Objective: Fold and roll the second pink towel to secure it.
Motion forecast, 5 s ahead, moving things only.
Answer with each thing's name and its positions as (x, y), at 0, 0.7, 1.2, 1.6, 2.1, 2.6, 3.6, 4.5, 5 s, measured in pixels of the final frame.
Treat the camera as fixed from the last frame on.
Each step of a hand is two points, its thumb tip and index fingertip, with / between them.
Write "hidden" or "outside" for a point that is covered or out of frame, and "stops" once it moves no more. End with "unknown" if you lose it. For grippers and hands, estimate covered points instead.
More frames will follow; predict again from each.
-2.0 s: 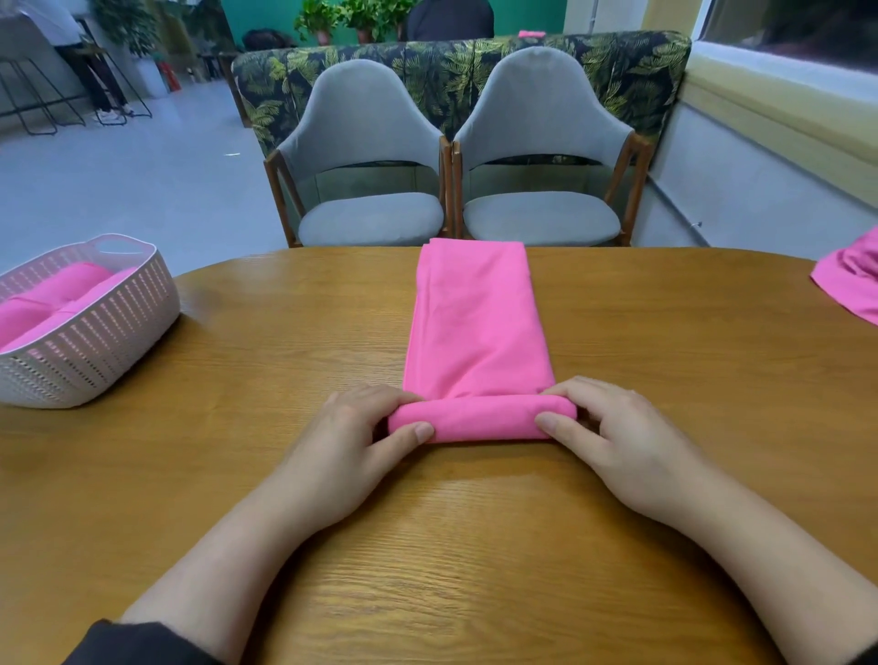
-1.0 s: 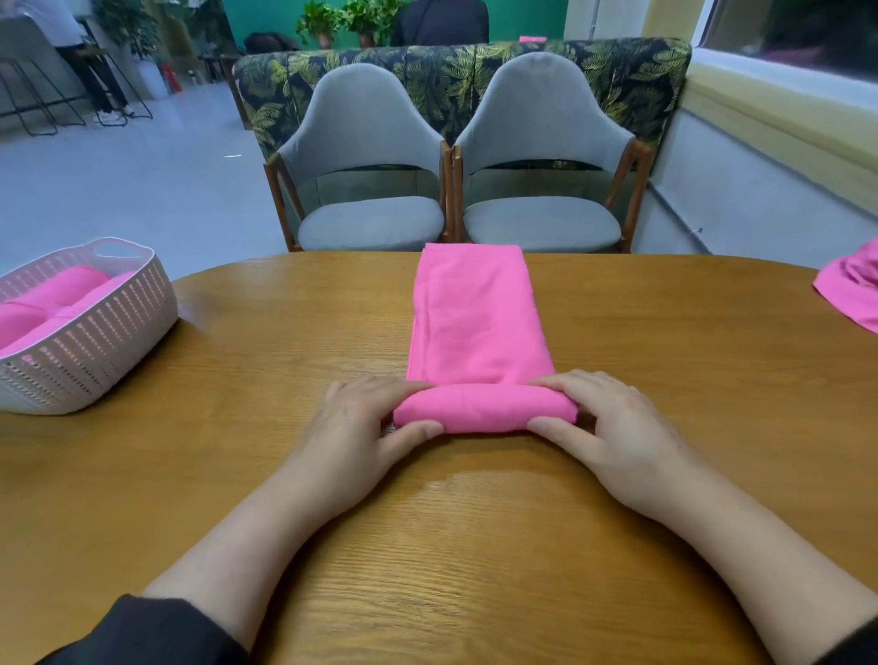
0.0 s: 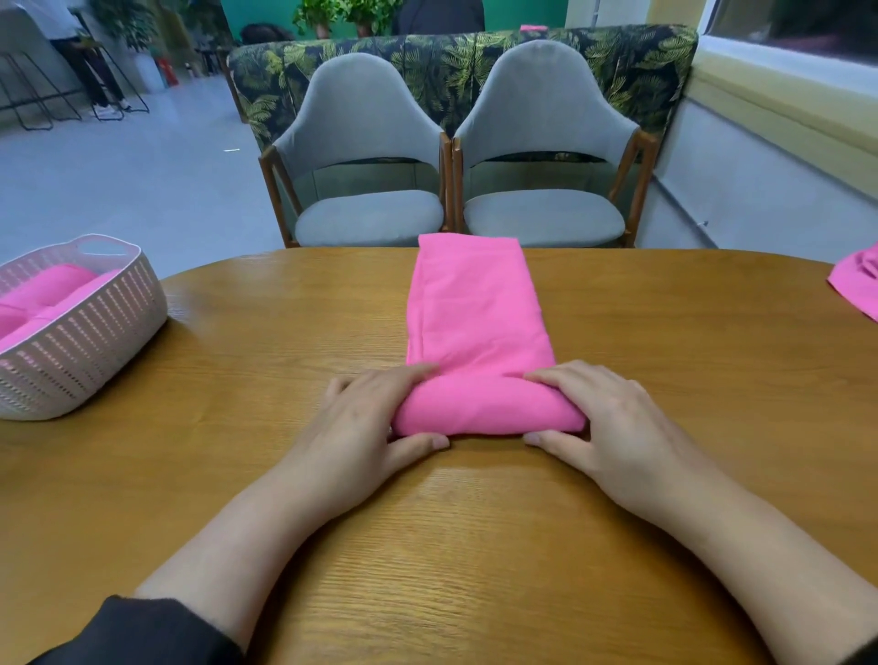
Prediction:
left hand: (455, 442)/(441, 368) (427, 378)/(431, 373) (463, 437)/(444, 374) (420, 378)/(433, 400) (451, 430)/(440, 380) (413, 364)/(433, 357) (466, 427)/(463, 360) (448, 377)/(449, 355) (469, 400)/(450, 357)
right hand: (524, 439)/(517, 374) (533, 384)/(541, 377) (518, 430)/(507, 360) (529, 398)/(506, 390) (524, 364)/(515, 357) (509, 405)/(504, 348) (530, 360)/(528, 360) (540, 352)/(528, 359) (512, 400)/(516, 356)

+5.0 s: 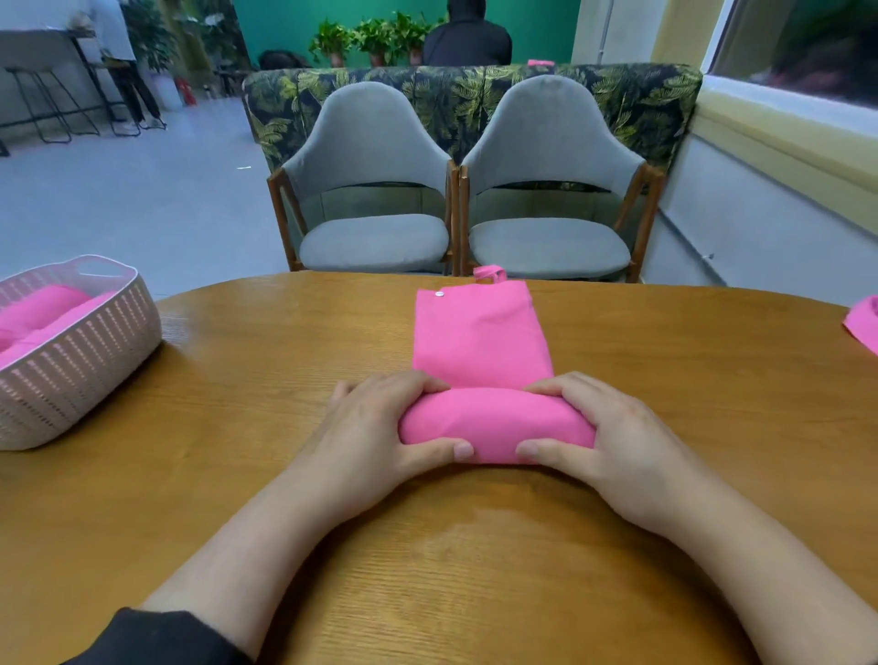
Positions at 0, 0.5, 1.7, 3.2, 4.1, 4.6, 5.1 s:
pink towel: (487, 380) (489, 396) (488, 394) (495, 428) (505, 447) (496, 431) (509, 471)
left hand: (472, 448)/(453, 398) (453, 406)/(456, 400) (464, 413)/(468, 390) (476, 444)/(479, 403) (479, 443)/(473, 407) (492, 483)/(481, 401) (493, 472)/(481, 440)
right hand: (518, 449)/(521, 399) (539, 394)/(529, 405) (505, 447)/(507, 390) (504, 469)/(499, 403) (539, 413)/(524, 430) (502, 482)/(499, 388) (518, 462)/(516, 430)

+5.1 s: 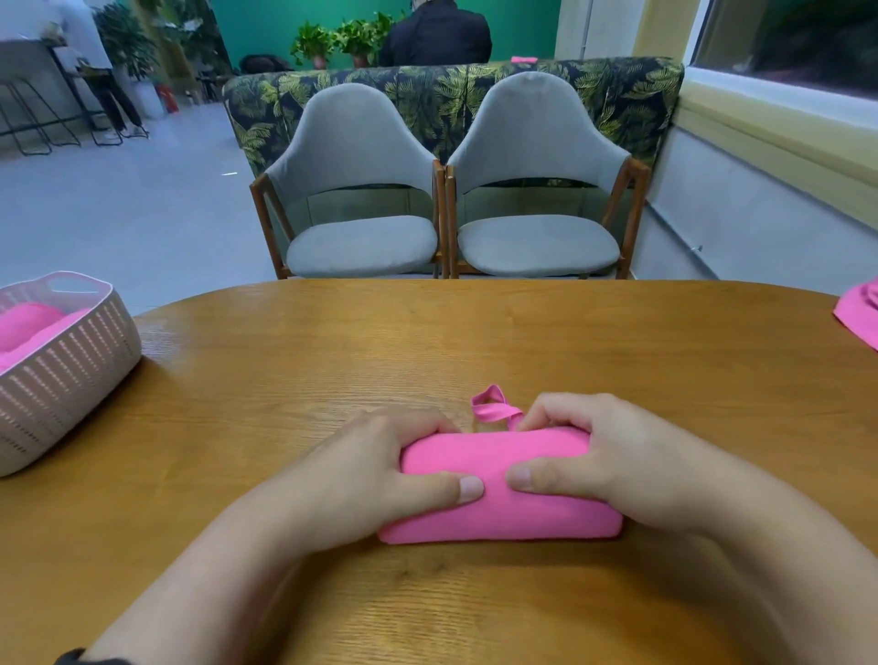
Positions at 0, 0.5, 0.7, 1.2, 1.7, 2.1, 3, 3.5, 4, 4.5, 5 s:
pink towel: (501, 483) (500, 444) (523, 406) (609, 422) (615, 420) (616, 421) (602, 444) (570, 475) (593, 566) (501, 501) (500, 383)
left hand: (483, 486)/(472, 450) (486, 429)/(475, 397) (503, 415)/(483, 365) (523, 406)/(485, 350) (469, 380)/(471, 406) (431, 415)/(462, 406) (407, 375)/(434, 377) (470, 377)/(494, 361) (537, 546)/(564, 456) (484, 485)/(504, 426) (486, 389)/(470, 422)
right hand: (508, 474)/(506, 439) (549, 379)/(600, 352) (517, 397)/(549, 378) (643, 425)/(557, 405) (652, 416)/(553, 411) (652, 413)/(550, 412) (632, 435)/(538, 440) (571, 499)/(508, 449) (500, 603)/(448, 553) (516, 503)/(476, 443) (523, 398)/(516, 354)

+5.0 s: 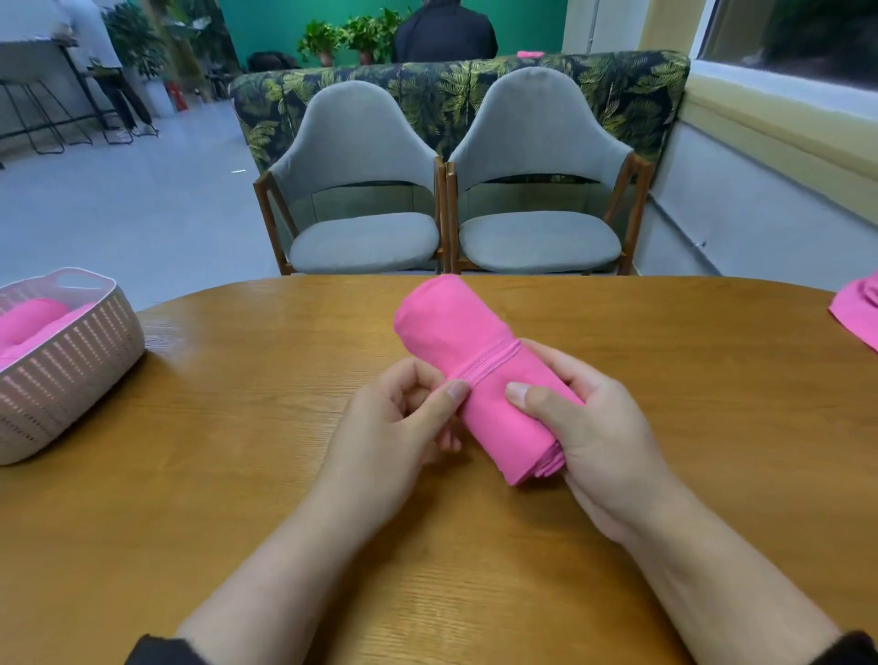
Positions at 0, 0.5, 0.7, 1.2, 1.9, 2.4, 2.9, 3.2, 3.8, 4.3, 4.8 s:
pink towel: (483, 376) (469, 398) (466, 416) (338, 377) (286, 287) (155, 349) (157, 333) (149, 334) (44, 309) stops
white plastic storage basket: (64, 369) (64, 369) (64, 369) (55, 371) (41, 391) (6, 440) (6, 440) (6, 440) (96, 395) (92, 373) (103, 366)
left hand: (467, 382)/(453, 413) (402, 365)/(437, 368) (384, 373)/(399, 386) outside (9, 417)/(24, 444) outside outside outside (102, 374)/(123, 368) (22, 387)/(28, 411) (0, 378)/(12, 401)
right hand: (505, 390)/(498, 348) (472, 405)/(473, 360) (436, 417)/(433, 383) (219, 385)/(243, 375) (78, 270)/(121, 281) outside/(26, 367) outside/(23, 281) outside/(11, 278) (138, 370)/(101, 379) (53, 384)/(7, 367) (32, 386)/(71, 346)

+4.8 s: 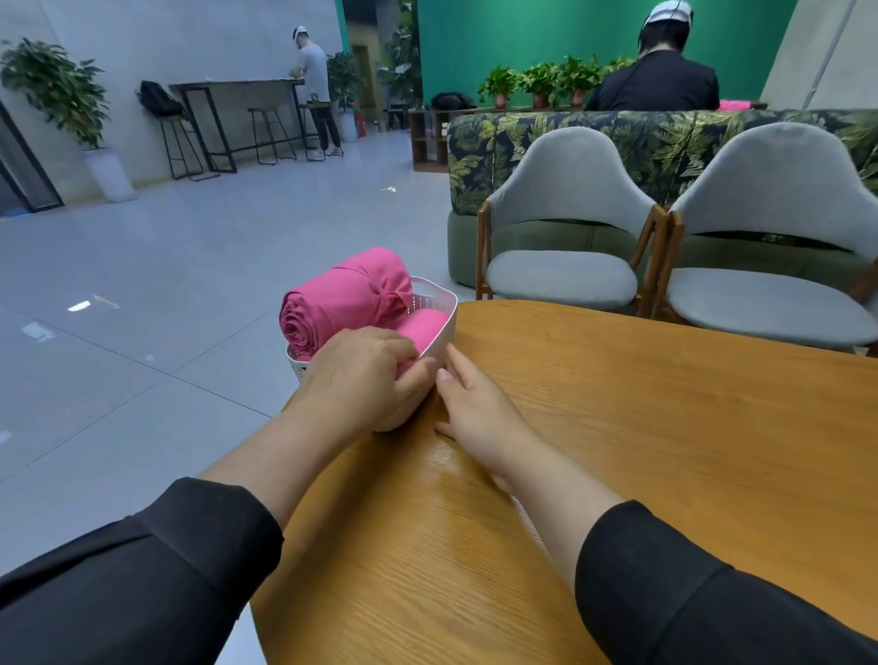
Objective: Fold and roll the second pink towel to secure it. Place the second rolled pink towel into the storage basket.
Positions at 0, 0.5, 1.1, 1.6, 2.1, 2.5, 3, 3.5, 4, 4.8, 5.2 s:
white plastic storage basket: (384, 350) (415, 346) stops
left hand: (429, 355)/(404, 372) (846, 440)/(806, 405) outside outside (732, 440)/(757, 469) (742, 430)/(739, 433) (794, 450)/(787, 413) (871, 377)/(826, 350) (786, 338)/(796, 360) (823, 420)/(765, 384) (736, 372)/(734, 385)
right hand: (436, 365)/(439, 337) (817, 469)/(787, 431) outside outside outside outside (803, 568)/(765, 548) outside outside outside outside

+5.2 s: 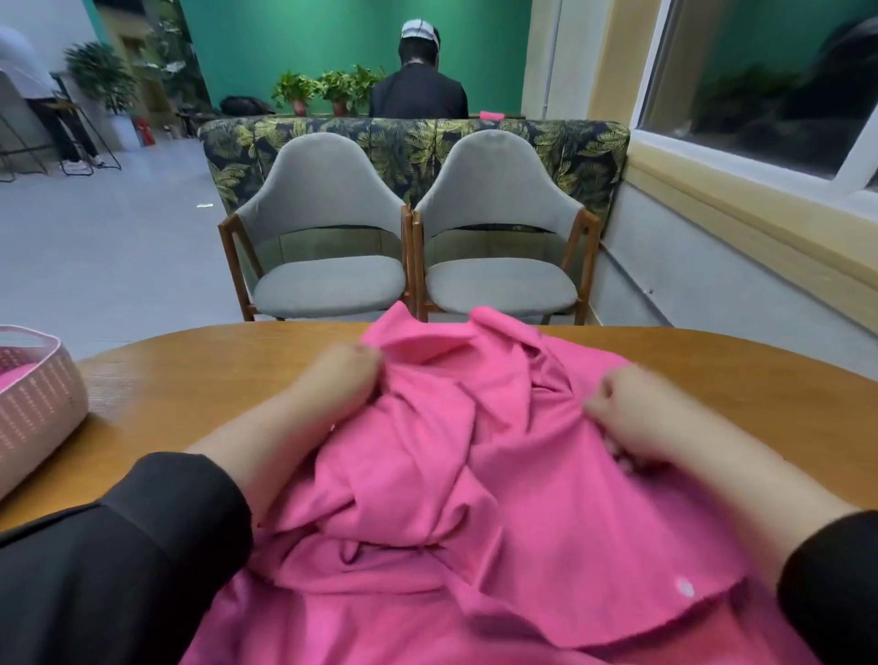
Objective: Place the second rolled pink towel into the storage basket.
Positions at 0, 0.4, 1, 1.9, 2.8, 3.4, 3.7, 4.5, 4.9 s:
pink towel: (480, 487) (443, 470) (411, 488) (469, 484) (458, 436) (477, 425) (456, 424) (442, 431) (486, 443)
left hand: (373, 369)/(382, 381) (372, 287)/(374, 295) (361, 344)/(393, 366) (412, 426)/(412, 406) (355, 280)/(364, 284) (399, 346)/(402, 356) (353, 332)/(373, 319) (388, 307)/(410, 297) (499, 367)/(489, 348)
right hand: (592, 405)/(605, 435) (528, 289)/(543, 260) (452, 349)/(459, 370) (502, 391)/(499, 398) (473, 332)/(463, 333) (496, 303)/(487, 293) (494, 299)/(489, 284) (468, 314)/(461, 317) (596, 342)/(605, 346)

